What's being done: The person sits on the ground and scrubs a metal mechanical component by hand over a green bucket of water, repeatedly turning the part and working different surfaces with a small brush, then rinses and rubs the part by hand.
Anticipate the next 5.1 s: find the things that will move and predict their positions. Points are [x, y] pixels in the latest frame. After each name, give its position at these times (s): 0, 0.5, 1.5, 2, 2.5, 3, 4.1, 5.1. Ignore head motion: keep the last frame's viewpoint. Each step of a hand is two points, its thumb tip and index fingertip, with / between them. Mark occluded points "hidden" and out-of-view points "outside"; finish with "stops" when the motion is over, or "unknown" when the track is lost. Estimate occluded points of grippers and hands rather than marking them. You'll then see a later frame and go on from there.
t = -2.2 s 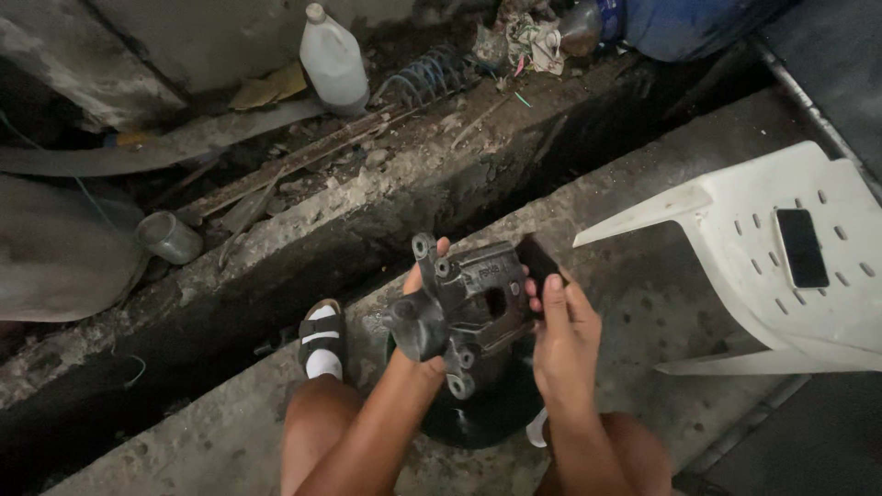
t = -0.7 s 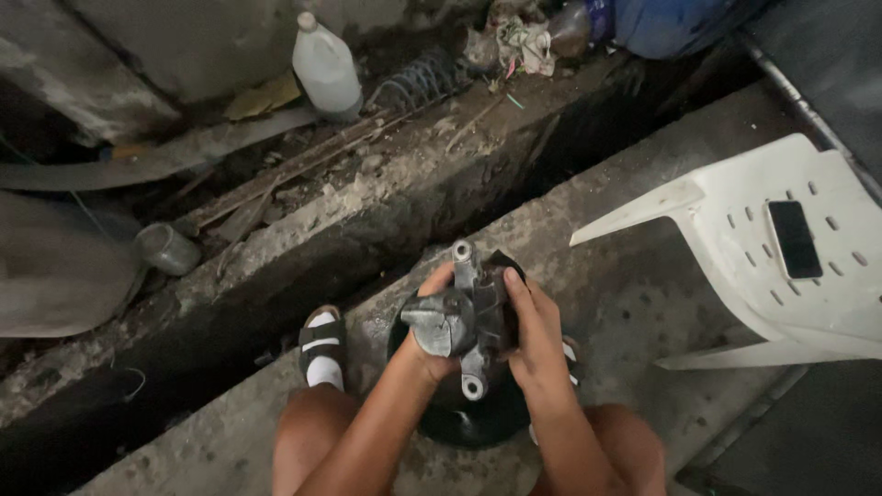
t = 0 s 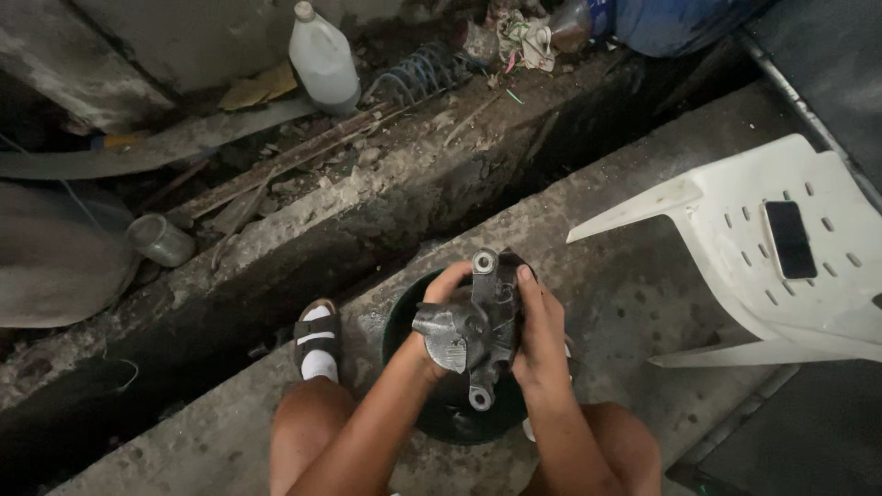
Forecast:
gray metal brake caliper: [473, 328] [474, 331] [502, 319] [547, 321] [515, 314] [453, 261] [412, 262] [392, 255]
left hand: [468, 266]/[493, 274] [467, 262]/[496, 278] [455, 268]/[470, 288] [547, 381]/[506, 279] [553, 360]/[502, 274] [402, 265]/[432, 240] [358, 269]/[394, 242] [340, 269]/[372, 245]
right hand: [528, 272]/[505, 268] [528, 271]/[506, 263] [523, 270]/[491, 257] [581, 280]/[524, 249] [556, 281]/[525, 250] [538, 280]/[513, 249] [450, 369]/[450, 361] [445, 345]/[439, 336]

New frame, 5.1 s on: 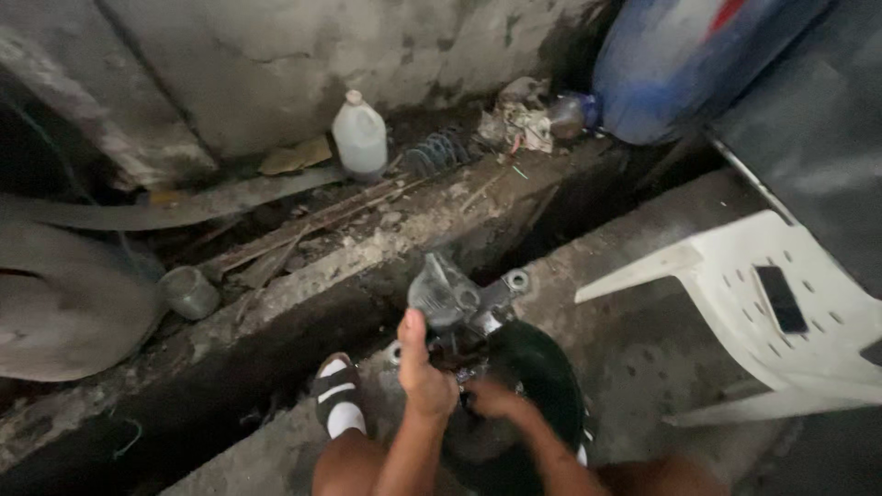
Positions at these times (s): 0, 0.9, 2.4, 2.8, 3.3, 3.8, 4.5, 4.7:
gray metal brake caliper: [455, 306] [497, 316] [499, 310] [498, 311] [492, 306] stops
left hand: [408, 317]/[435, 297] [486, 313]/[483, 309] [469, 302]/[465, 304] [473, 305]/[466, 305] [463, 306]/[464, 309] [460, 310]/[457, 302] [460, 312]/[461, 307] [456, 311]/[454, 303]
right hand: [469, 402]/[462, 393] [565, 336]/[542, 322] [548, 366]/[536, 314] [542, 363]/[536, 326] [536, 367]/[531, 321] [533, 364]/[531, 322] [531, 366]/[535, 327] [540, 357]/[540, 310]

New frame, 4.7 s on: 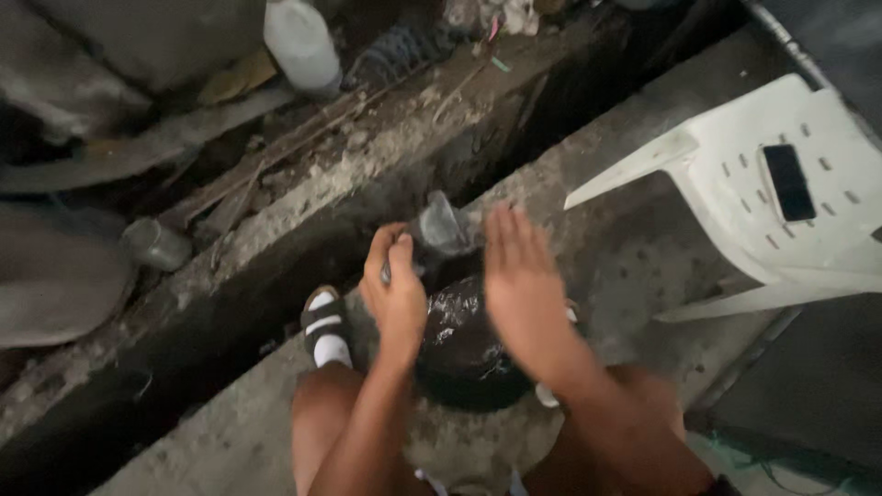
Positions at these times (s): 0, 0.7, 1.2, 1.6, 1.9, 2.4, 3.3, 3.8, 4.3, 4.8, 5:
gray metal brake caliper: [441, 236] [449, 238] [443, 234] [448, 236] [438, 231] [429, 234] [419, 237] stops
left hand: [399, 238]/[402, 230] [409, 239]/[413, 232] [401, 237]/[407, 229] [408, 235]/[413, 227] [399, 231]/[406, 228] [389, 230]/[398, 224] [381, 244]/[396, 235] [373, 243]/[391, 237] [371, 242]/[387, 232] [373, 238]/[387, 231] [366, 234]/[389, 230]
right hand: [496, 277]/[492, 228] [486, 279]/[485, 242] [487, 274]/[486, 244] [490, 282]/[485, 249] [482, 278]/[479, 252] [454, 274]/[467, 244] [466, 284]/[471, 252] [458, 295]/[464, 245] [469, 284]/[473, 238] [509, 272]/[496, 215] [550, 216]/[547, 184]

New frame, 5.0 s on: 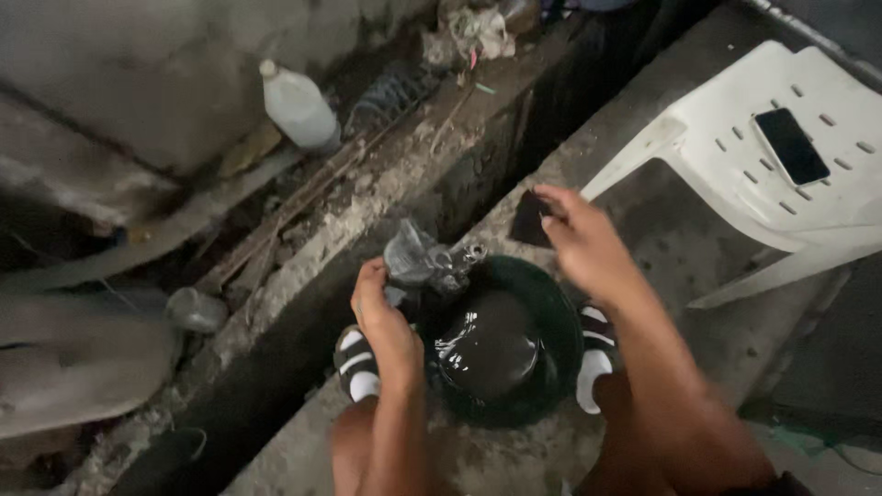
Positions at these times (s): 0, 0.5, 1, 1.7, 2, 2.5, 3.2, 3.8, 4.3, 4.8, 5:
gray metal brake caliper: [420, 266] [418, 267] [423, 261] [428, 264] [425, 264] [424, 262] [425, 263] [405, 276] [412, 264] [423, 261] [423, 256]
dark piece of sandpaper: [531, 220] [518, 229] hidden hidden hidden hidden hidden hidden [498, 202] [479, 244] [470, 266]
left hand: [374, 270]/[395, 262] [372, 276]/[392, 264] [372, 274]/[388, 263] [380, 275]/[400, 274] [378, 273]/[396, 273] [374, 272]/[394, 273] [376, 269]/[396, 268] [355, 287]/[371, 270] [367, 280]/[383, 274] [386, 269]/[392, 259] [382, 262]/[399, 257]
right hand: [546, 223]/[538, 193] [535, 215]/[517, 204] [489, 329]/[485, 331] [474, 350]/[475, 349] [457, 351]/[457, 350] unknown

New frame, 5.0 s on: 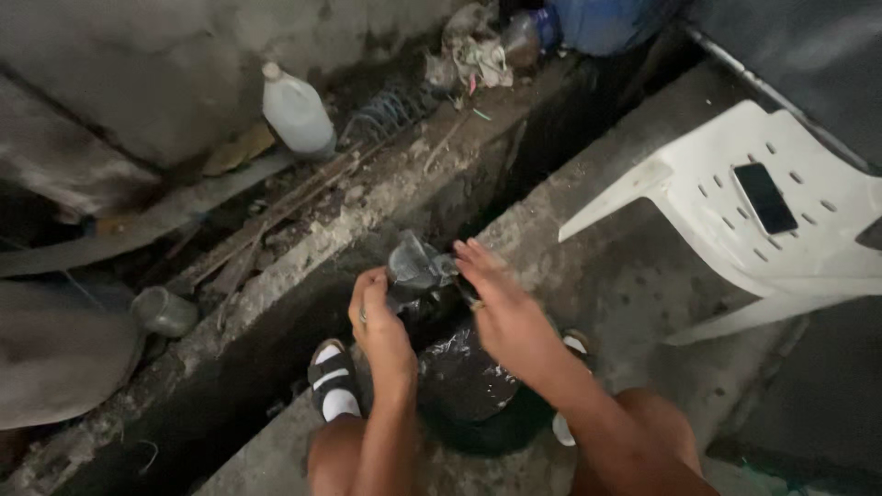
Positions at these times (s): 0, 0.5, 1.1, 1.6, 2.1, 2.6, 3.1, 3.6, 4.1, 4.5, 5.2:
dark piece of sandpaper: [466, 287] [507, 247] [505, 235] [513, 254] [510, 241] [496, 273] [460, 273] [468, 276] [473, 277] [481, 263] [481, 259]
right hand: [488, 299]/[466, 255] [527, 237]/[508, 227] [523, 241]/[514, 239] [510, 258]/[519, 238] [532, 240]/[523, 242] [495, 279]/[496, 254] [472, 316]/[460, 277] [467, 308]/[463, 284] [468, 310]/[466, 284] [487, 320]/[467, 274] [494, 319]/[464, 269]

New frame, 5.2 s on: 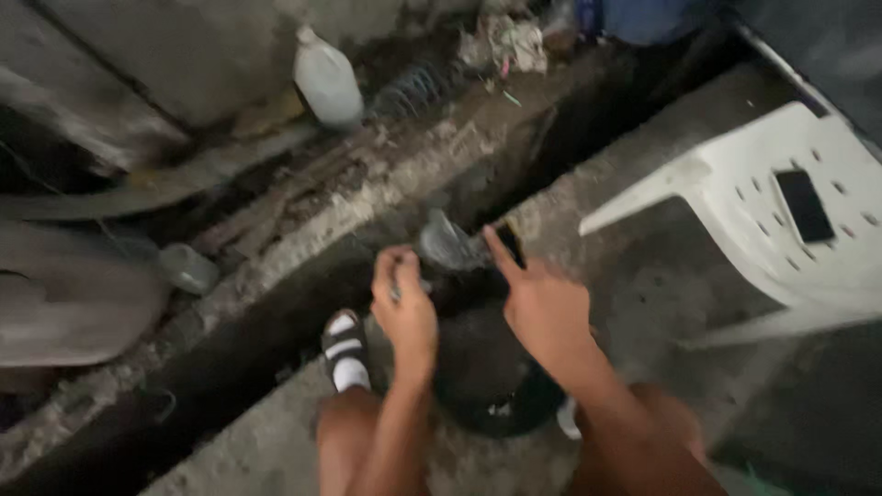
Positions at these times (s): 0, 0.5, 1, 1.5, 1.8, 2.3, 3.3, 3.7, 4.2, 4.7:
dark piece of sandpaper: [507, 242] [504, 251] [504, 259] [485, 273] [492, 270] [488, 270] [481, 261] [489, 263] [499, 266] [494, 277]
left hand: [404, 258]/[407, 254] [411, 256]/[414, 250] [411, 257]/[415, 251] [399, 260]/[407, 252] [402, 261]/[408, 253] [402, 251]/[407, 252] [402, 245]/[402, 247] [414, 247]/[415, 247] [425, 250]/[425, 248] [417, 252]/[420, 250]
right hand: [514, 303]/[489, 251] [508, 296]/[488, 250] [504, 297]/[493, 260] [488, 306]/[475, 258] [491, 305]/[484, 250] [483, 296]/[484, 237] [472, 295]/[473, 260] [484, 296]/[486, 246] [490, 300]/[495, 261] [484, 314]/[493, 255]

